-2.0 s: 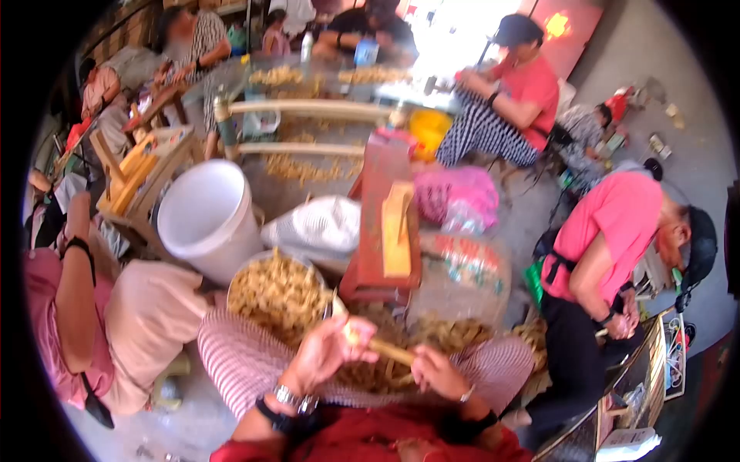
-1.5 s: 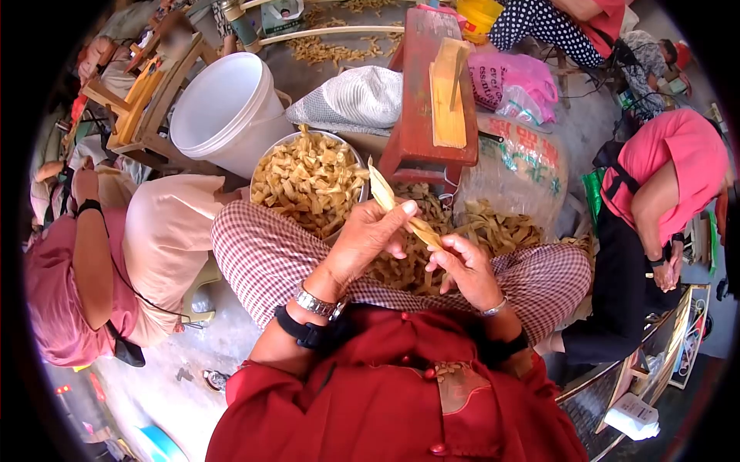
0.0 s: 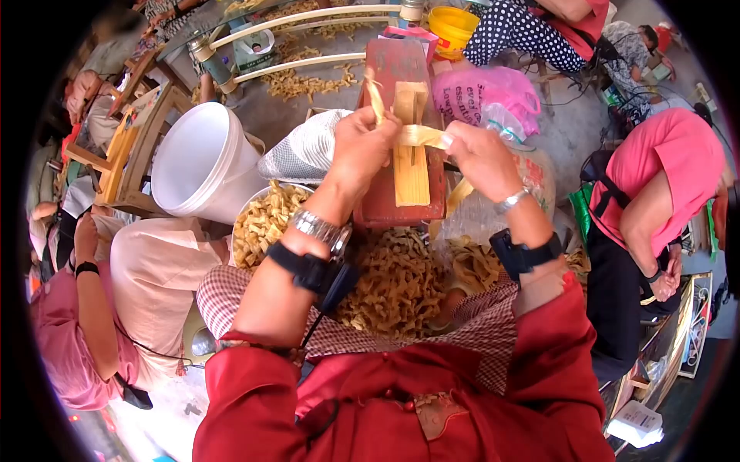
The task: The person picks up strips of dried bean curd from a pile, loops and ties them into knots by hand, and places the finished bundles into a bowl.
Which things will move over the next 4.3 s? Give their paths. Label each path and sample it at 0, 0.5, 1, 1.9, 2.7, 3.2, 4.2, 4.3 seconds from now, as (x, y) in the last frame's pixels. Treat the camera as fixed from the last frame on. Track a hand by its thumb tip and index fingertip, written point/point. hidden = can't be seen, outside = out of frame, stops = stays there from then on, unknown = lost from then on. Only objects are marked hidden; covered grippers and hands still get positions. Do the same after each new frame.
long dried bean curd strip: (419, 136) (489, 173) (480, 154) (468, 126) (479, 143) (450, 248) (389, 313) (387, 314)
short knotted bean curd piece: hidden (422, 159) (420, 166) (413, 136) (359, 238) hidden hidden hidden
left hand: (394, 120)/(397, 126) (411, 183)/(405, 189) (421, 171)/(418, 163) (404, 135)/(405, 137) (362, 239)/(361, 234) (399, 263)/(416, 282) (383, 326)/(383, 328) (379, 321)/(377, 315)
right hand: (446, 138)/(452, 143) (463, 173)/(455, 172) (447, 164)/(442, 162) (437, 138)/(435, 140) (471, 143)/(465, 136) (438, 259)/(428, 254) (393, 298)/(388, 299) (394, 299)/(388, 305)

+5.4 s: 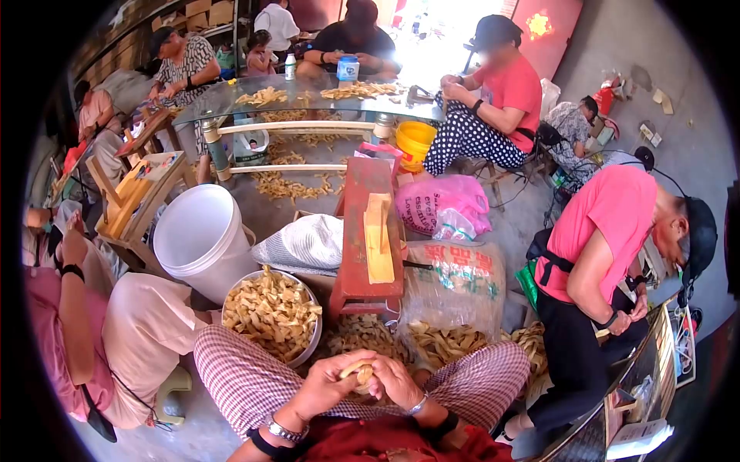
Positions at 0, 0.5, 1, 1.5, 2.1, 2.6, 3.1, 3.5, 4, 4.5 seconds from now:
long dried bean curd strip: (360, 373) (365, 378) (358, 375) (363, 364) (339, 355) (361, 320) (387, 231) (409, 258) (366, 352) (370, 358)
left hand: (362, 378)/(370, 354) (371, 368)/(368, 337) (347, 347)/(374, 362) (342, 336)/(359, 346) (357, 355)/(356, 352) (338, 309)/(337, 306) (372, 223)/(372, 227) (364, 248)/(356, 258) (365, 333)/(375, 347) (363, 351)/(368, 352)
right hand: (376, 360)/(357, 366) (375, 358)/(359, 364) (394, 347)/(378, 361) (384, 363)/(386, 361) (356, 378)/(355, 373) (380, 335)/(388, 343) (415, 235)/(417, 243) (413, 264)/(413, 275) (335, 383)/(337, 385) (386, 332)/(378, 333)

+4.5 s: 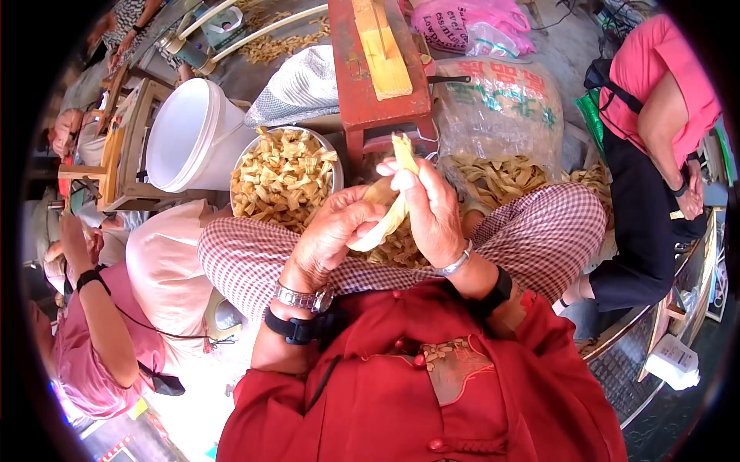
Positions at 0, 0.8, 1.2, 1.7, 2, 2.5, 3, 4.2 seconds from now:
long dried bean curd strip: (391, 214) (383, 239) (384, 233) (387, 240) (387, 225) (377, 226) (383, 214) (397, 148)
left hand: (381, 204)/(389, 204) (374, 232)/(383, 200) (397, 222)/(390, 191) (363, 200)/(411, 209) (347, 191)/(395, 205) (332, 185)/(375, 205) (352, 190)/(383, 195) (369, 138)/(370, 134)
right hand: (407, 171)/(398, 174) (394, 210)/(388, 218) (395, 198)/(381, 203) (435, 197)/(404, 191) (457, 189)/(431, 190) (406, 229)/(408, 248) (410, 228)/(424, 231) (423, 153)/(438, 156)

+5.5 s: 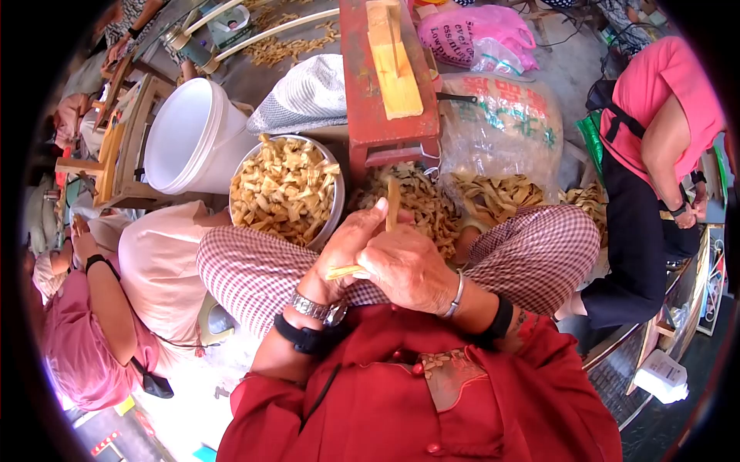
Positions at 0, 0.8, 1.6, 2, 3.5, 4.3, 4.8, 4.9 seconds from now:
long dried bean curd strip: (382, 231) (394, 243) (373, 250) (382, 251) (367, 245) (358, 251) (382, 257) (376, 262)
left hand: (382, 212)/(400, 204) (377, 233)/(383, 250) (367, 241)/(372, 224) (370, 259)/(378, 221) (320, 213)/(371, 216) (332, 238)/(340, 236) (321, 254)/(364, 246) (339, 247)/(373, 246)
right hand: (363, 270)/(370, 263) (401, 222)/(397, 223) (389, 244)/(389, 238) (404, 234)/(388, 242) (403, 256)/(407, 254) (391, 261)/(399, 255) (414, 242)/(413, 235) (409, 245)/(404, 239)

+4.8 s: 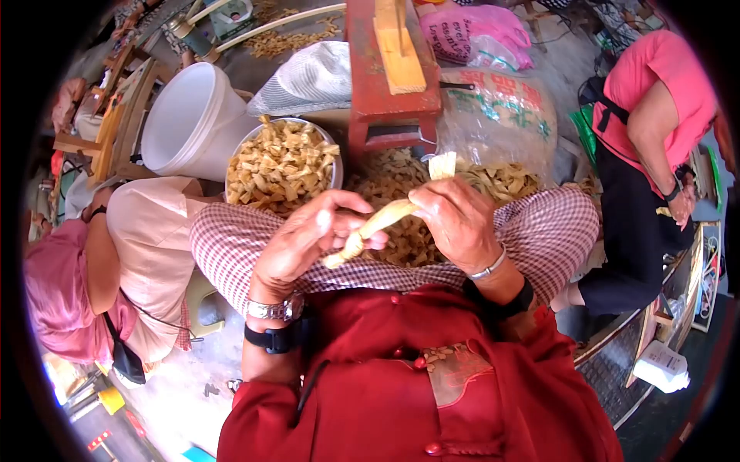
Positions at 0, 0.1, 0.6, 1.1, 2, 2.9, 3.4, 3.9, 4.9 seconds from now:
long dried bean curd strip: (387, 216) (380, 223) (378, 224) (374, 223) (385, 215) (388, 204) (382, 209) (384, 207) (365, 205)
left hand: (325, 207)/(368, 206) (343, 203)/(377, 208) (347, 187)/(392, 223) (355, 196)/(376, 204) (372, 232)/(376, 230) (374, 202)/(383, 214) (363, 211)/(375, 211) (375, 224)/(394, 208) (367, 197)/(367, 197)
right hand: (419, 205)/(418, 194) (414, 208)/(410, 198) (400, 214)/(396, 209) (396, 213)/(391, 204) (378, 222)/(364, 187) (390, 213)/(388, 183) (421, 192)/(412, 182) (398, 203)/(388, 204) (378, 210)/(379, 211)

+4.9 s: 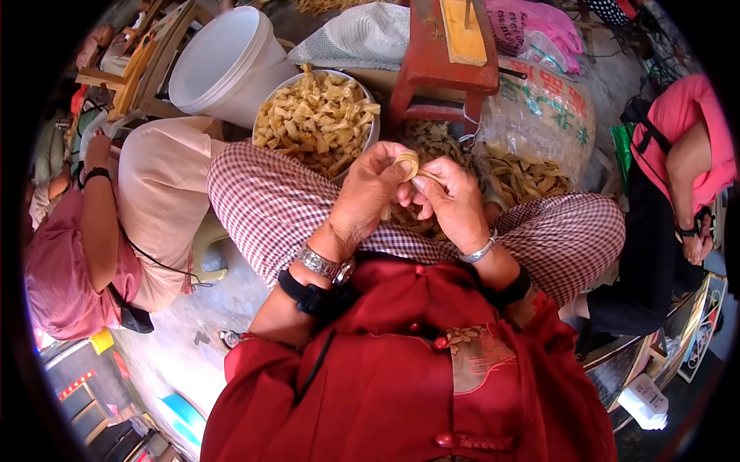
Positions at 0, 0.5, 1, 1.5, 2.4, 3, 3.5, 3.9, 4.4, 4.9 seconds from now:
long dried bean curd strip: (406, 167) (402, 179) (409, 177) (425, 185) (478, 2) outside (435, 3) (455, 19) hidden hidden
left hand: (411, 159)/(409, 159) (409, 166)/(412, 166) (408, 160)/(419, 162) (428, 173)/(432, 173) outside outside outside outside/(464, 18) (490, 144)/(470, 145) (475, 158)/(463, 153)
right hand: (418, 176)/(418, 177) (408, 185)/(411, 176) (475, 157)/(476, 152) (445, 180)/(444, 180) (493, 4)/(498, 9) outside/(494, 1) (511, 9)/(502, 12) (523, 3)/(513, 9) (518, 120)/(516, 129) (493, 191)/(496, 191)

